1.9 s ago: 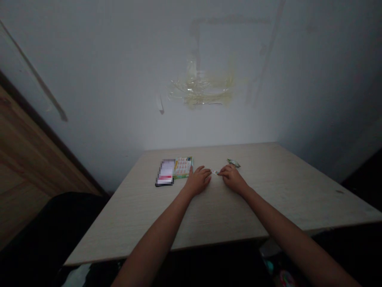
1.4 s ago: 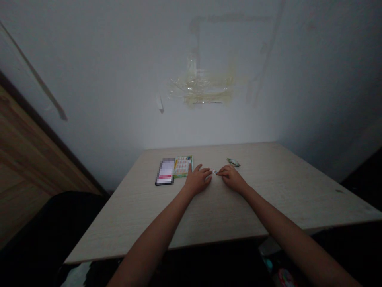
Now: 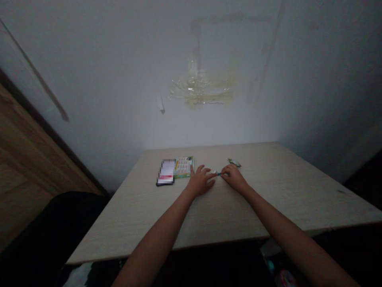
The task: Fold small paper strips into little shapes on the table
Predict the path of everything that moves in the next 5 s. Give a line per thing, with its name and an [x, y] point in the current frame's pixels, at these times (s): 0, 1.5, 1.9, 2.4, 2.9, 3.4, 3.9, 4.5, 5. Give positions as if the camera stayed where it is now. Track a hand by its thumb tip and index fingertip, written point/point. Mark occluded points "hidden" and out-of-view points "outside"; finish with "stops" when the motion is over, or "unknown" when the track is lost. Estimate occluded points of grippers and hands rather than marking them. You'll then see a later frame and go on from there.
left hand: [214, 181]/[217, 175] [212, 173]/[214, 171] [214, 173]/[216, 170] [213, 171]/[212, 169] [212, 171]/[213, 172] stops
right hand: [221, 175]/[221, 175] [218, 173]/[218, 172] [219, 173]/[218, 172] [218, 172]/[217, 172] [216, 172]/[215, 170] [217, 172]/[216, 171] [217, 173]/[217, 174] stops

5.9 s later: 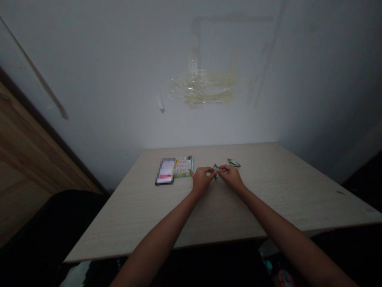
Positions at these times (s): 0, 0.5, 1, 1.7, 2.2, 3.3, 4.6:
folded green patterned paper piece: [234, 163] [234, 163] [234, 163] [234, 163] [234, 163] [230, 162] [222, 170]
right hand: [218, 171]/[218, 169] [216, 173]/[214, 168] [216, 172]/[217, 169] [217, 171]/[216, 174] [217, 172]/[217, 176] [226, 167]/[223, 166] [225, 169]/[225, 169]

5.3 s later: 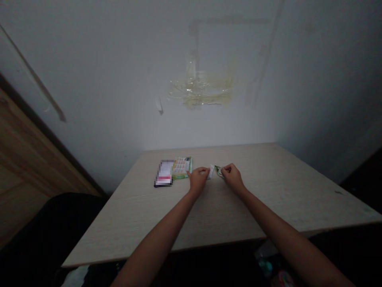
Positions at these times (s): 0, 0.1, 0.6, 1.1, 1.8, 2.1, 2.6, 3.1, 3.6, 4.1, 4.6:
left hand: [209, 168]/[211, 172] [210, 168]/[211, 172] [210, 169]/[212, 172] [208, 168]/[210, 170] [209, 168]/[210, 170] [209, 168]/[210, 170] [208, 169]/[209, 171] [210, 171]/[211, 174] [211, 180]/[209, 172] stops
right hand: [222, 169]/[224, 170] [221, 169]/[223, 170] [217, 168]/[221, 168] [216, 172]/[219, 169] [215, 174]/[216, 167] [215, 174]/[216, 167] [215, 176]/[215, 170] [215, 180]/[212, 169] [216, 180]/[213, 172] stops

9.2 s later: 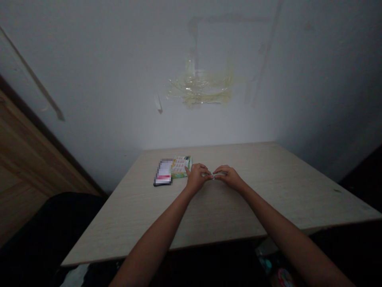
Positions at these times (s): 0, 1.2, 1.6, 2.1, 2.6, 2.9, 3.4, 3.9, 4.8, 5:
folded white and green paper piece: [214, 175] [212, 177] [213, 177] [212, 176] [213, 176] [213, 176] [213, 175] [223, 166] [232, 161] [232, 161]
right hand: [214, 177]/[213, 175] [217, 177]/[218, 177] [217, 179]/[218, 178] [218, 178]/[217, 177] [219, 176]/[218, 178] [218, 176]/[217, 176] [217, 176]/[216, 174] [228, 168]/[227, 168] [234, 164]/[234, 164] [234, 164]/[234, 163]

